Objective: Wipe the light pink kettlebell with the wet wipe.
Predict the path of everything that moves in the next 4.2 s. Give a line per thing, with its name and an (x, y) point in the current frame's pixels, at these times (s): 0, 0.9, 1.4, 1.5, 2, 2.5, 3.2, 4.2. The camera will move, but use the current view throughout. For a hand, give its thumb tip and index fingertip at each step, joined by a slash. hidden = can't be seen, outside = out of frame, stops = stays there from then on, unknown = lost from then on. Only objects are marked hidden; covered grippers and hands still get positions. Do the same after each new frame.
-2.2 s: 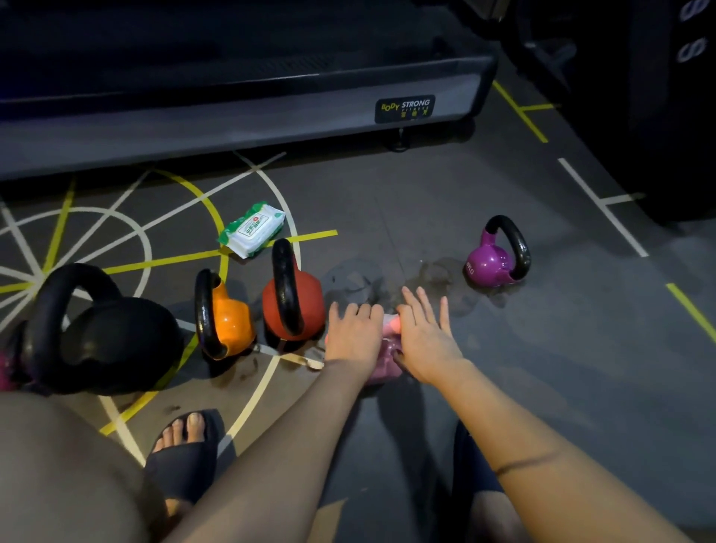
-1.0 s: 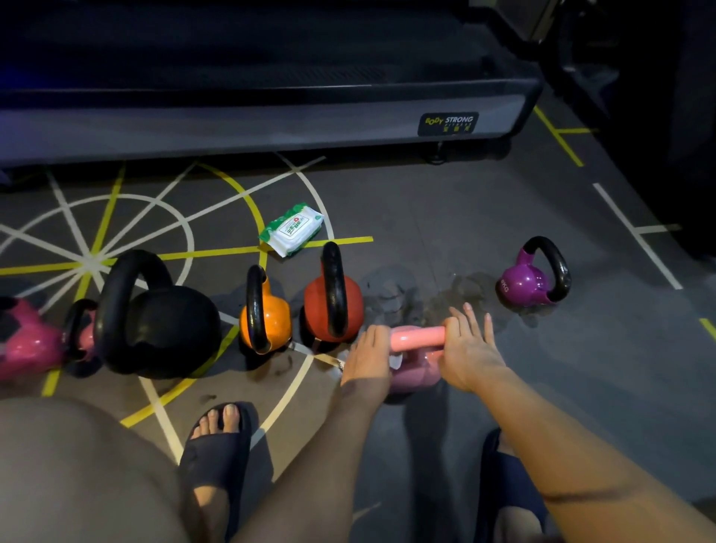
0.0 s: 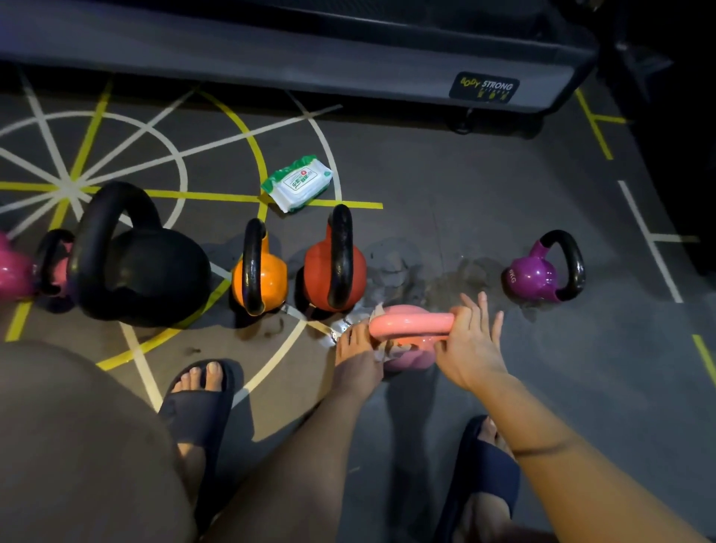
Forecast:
light pink kettlebell: (409, 338) (413, 337) (405, 338) (405, 341) (421, 303) (408, 274) (428, 266) (428, 266)
white wet wipe: (377, 347) (384, 352) (388, 355) (385, 356) (379, 302) (370, 266) (425, 267) (467, 280)
left hand: (385, 347)/(365, 324) (390, 335)/(390, 320) (385, 343)/(382, 324) (389, 340)/(375, 337) (374, 293)/(375, 295) (373, 260)/(367, 262) (432, 265)/(421, 265) (470, 280)/(466, 280)
right hand: (445, 338)/(454, 310) (436, 337)/(453, 310) (420, 336)/(434, 310) (408, 335)/(411, 311) (434, 275)/(434, 285) (420, 240)/(428, 250) (497, 241)/(496, 254) (528, 287)/(534, 292)

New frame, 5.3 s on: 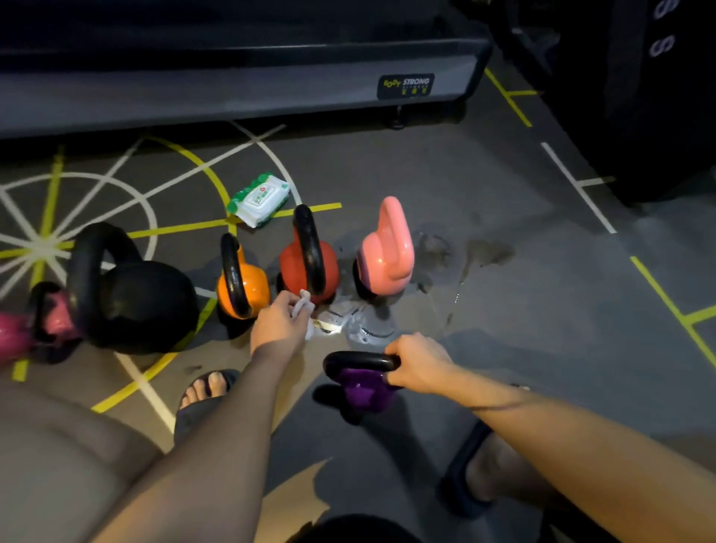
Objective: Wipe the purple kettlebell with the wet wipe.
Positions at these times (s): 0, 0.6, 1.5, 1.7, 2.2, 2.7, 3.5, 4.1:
purple kettlebell with black handle: (365, 381) (363, 362) (365, 362) (365, 362) (365, 362) (365, 362) (357, 366) (337, 361)
white wet wipe: (303, 310) (301, 331) (418, 272) (421, 277) (400, 270) (401, 291) (432, 326) (369, 336)
left hand: (307, 306)/(304, 310) (306, 331)/(303, 329) (419, 274)/(409, 259) (425, 276)/(420, 272) (403, 269)/(397, 267) (399, 286)/(396, 278) (329, 377)/(334, 364) (299, 374)/(300, 361)
right hand: (392, 377)/(398, 372) (399, 368)/(392, 325) (431, 279)/(426, 272) (430, 276)/(423, 274) (416, 270)/(406, 261) (406, 304)/(400, 272) (435, 339)/(430, 337) (374, 347)/(365, 344)

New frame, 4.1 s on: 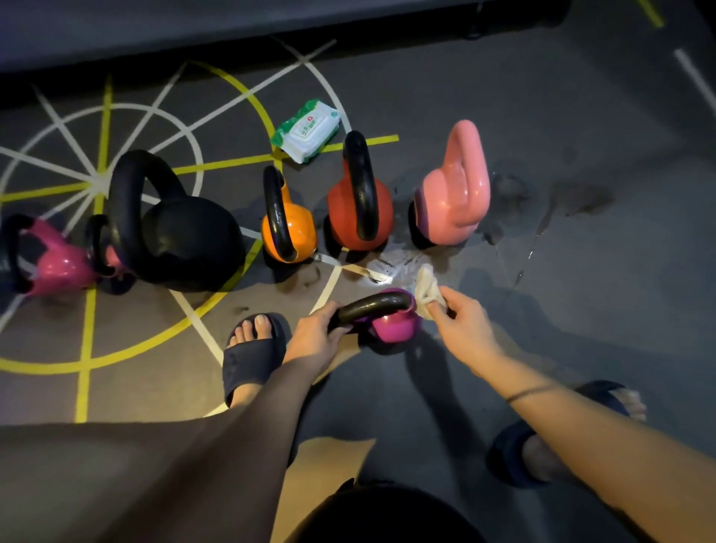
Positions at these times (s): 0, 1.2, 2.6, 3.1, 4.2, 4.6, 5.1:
purple kettlebell with black handle: (387, 315) (406, 312) (410, 312) (407, 314) (413, 317) (416, 315) (409, 317)
white wet wipe: (427, 290) (443, 292) (440, 276) (435, 282) (419, 288) (432, 280) (417, 290)
left hand: (346, 325)/(348, 312) (383, 318)/(381, 297) (392, 316)/(392, 292) (390, 317)/(389, 292) (405, 313)/(405, 288) (412, 317)/(413, 291) (385, 326)/(384, 306)
right hand: (431, 303)/(421, 299) (449, 306)/(439, 280) (450, 303)/(448, 263) (447, 318)/(439, 266) (454, 327)/(431, 274) (466, 319)/(443, 262) (457, 326)/(428, 271)

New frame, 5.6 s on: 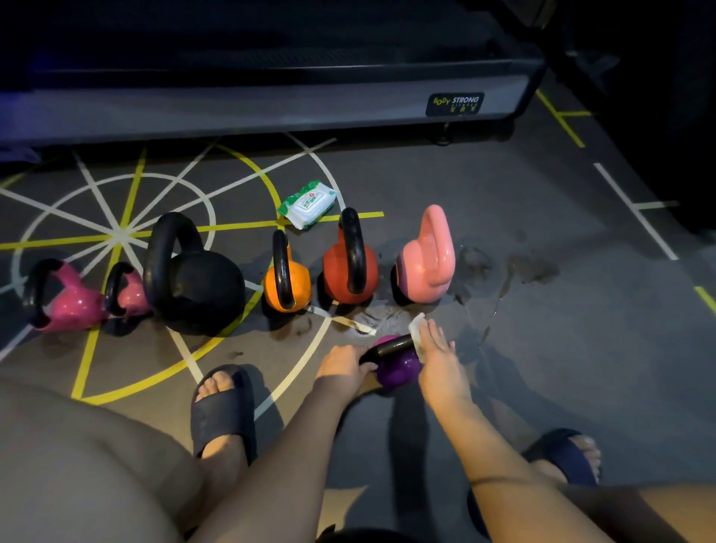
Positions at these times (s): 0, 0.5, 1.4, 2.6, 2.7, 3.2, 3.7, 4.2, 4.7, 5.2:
purple kettlebell with black handle: (395, 360) (393, 358) (407, 351) (400, 361) (400, 360) (393, 360) (398, 358) stops
white wet wipe: (417, 333) (367, 354) (361, 360) (384, 348) (381, 350) (348, 368) (364, 346) (356, 357) (362, 346) (363, 351)
left hand: (374, 361)/(373, 353) (367, 371)/(362, 353) (349, 385)/(358, 359) (382, 360)/(379, 335) (383, 358)/(374, 337) (355, 377)/(352, 341) (387, 379)/(351, 338) (399, 387)/(349, 351) (401, 392)/(367, 347) (400, 371)/(367, 350)
right hand: (439, 365)/(427, 314) (403, 374)/(374, 333) (397, 379)/(369, 350) (435, 355)/(418, 325) (431, 349)/(417, 324) (426, 346)/(421, 330) (433, 347)/(423, 332) (430, 346)/(420, 328) (429, 348)/(422, 325) (432, 349)/(423, 322)

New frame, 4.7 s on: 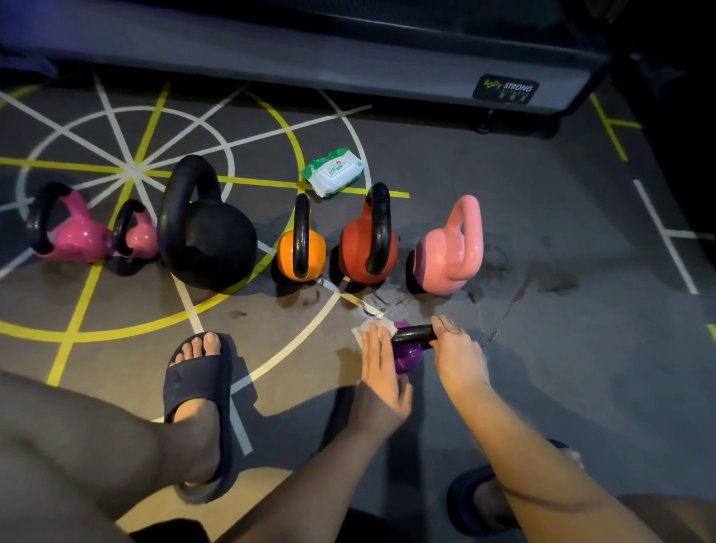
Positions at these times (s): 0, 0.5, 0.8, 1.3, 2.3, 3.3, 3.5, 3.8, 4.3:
white wet wipe: (373, 329) (373, 334) (381, 330) (391, 327) (448, 300) (397, 343) (388, 360) (392, 369) (393, 363)
left hand: (405, 381)/(377, 331) (409, 362)/(376, 334) (404, 378)/(389, 330) (392, 341)/(394, 323) (448, 302)/(437, 293) (395, 307)/(406, 287) (413, 336)/(417, 304) (413, 362)/(417, 307) (415, 360)/(419, 303)
right hand: (440, 343)/(436, 318) (443, 344)/(438, 315) (438, 342)/(435, 320) (461, 348)/(459, 316) (458, 309)/(452, 293) (425, 359)/(414, 361) (429, 375)/(415, 381) (429, 389)/(406, 383) (416, 375)/(408, 357)

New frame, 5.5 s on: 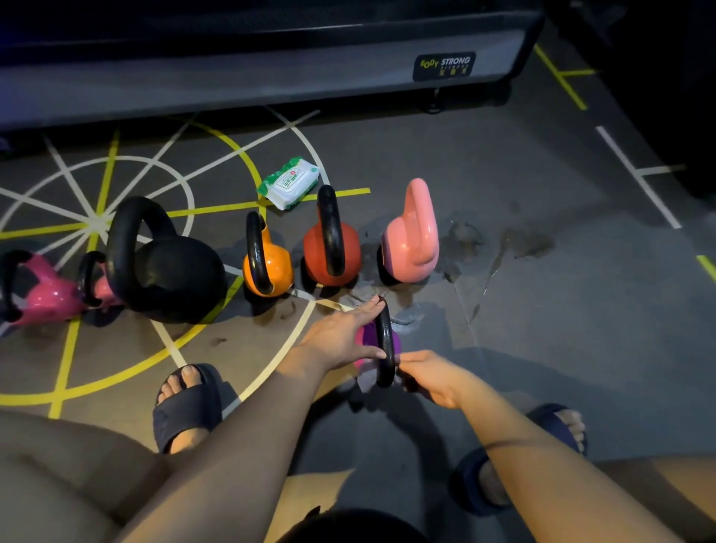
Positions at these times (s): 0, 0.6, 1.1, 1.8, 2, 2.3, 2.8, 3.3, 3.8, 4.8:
purple kettlebell with black handle: (379, 343) (379, 344) (379, 345) (378, 344) (378, 344) (380, 341) (379, 342) (380, 345) (359, 353) (353, 356)
white wet wipe: (368, 377) (399, 338) (394, 337) (394, 336) (394, 325) (398, 357) (368, 312) (386, 314) (384, 316) (358, 358)
left hand: (385, 354)/(383, 296) (385, 353)/(384, 296) (383, 353)/(382, 294) (383, 353)/(379, 296) (385, 353)/(382, 295) (385, 356)/(382, 298) (398, 348)/(367, 331) (394, 339)/(380, 319) (364, 332)/(384, 314) (334, 338)/(352, 325)
right hand: (401, 373)/(381, 372) (398, 334)/(383, 328) (404, 335)/(386, 329) (395, 327)/(400, 328) (389, 314)/(392, 315) (390, 341)/(382, 339) (391, 311)/(391, 309) (389, 330)/(386, 311) (374, 334)/(382, 298) (371, 318)/(361, 342)

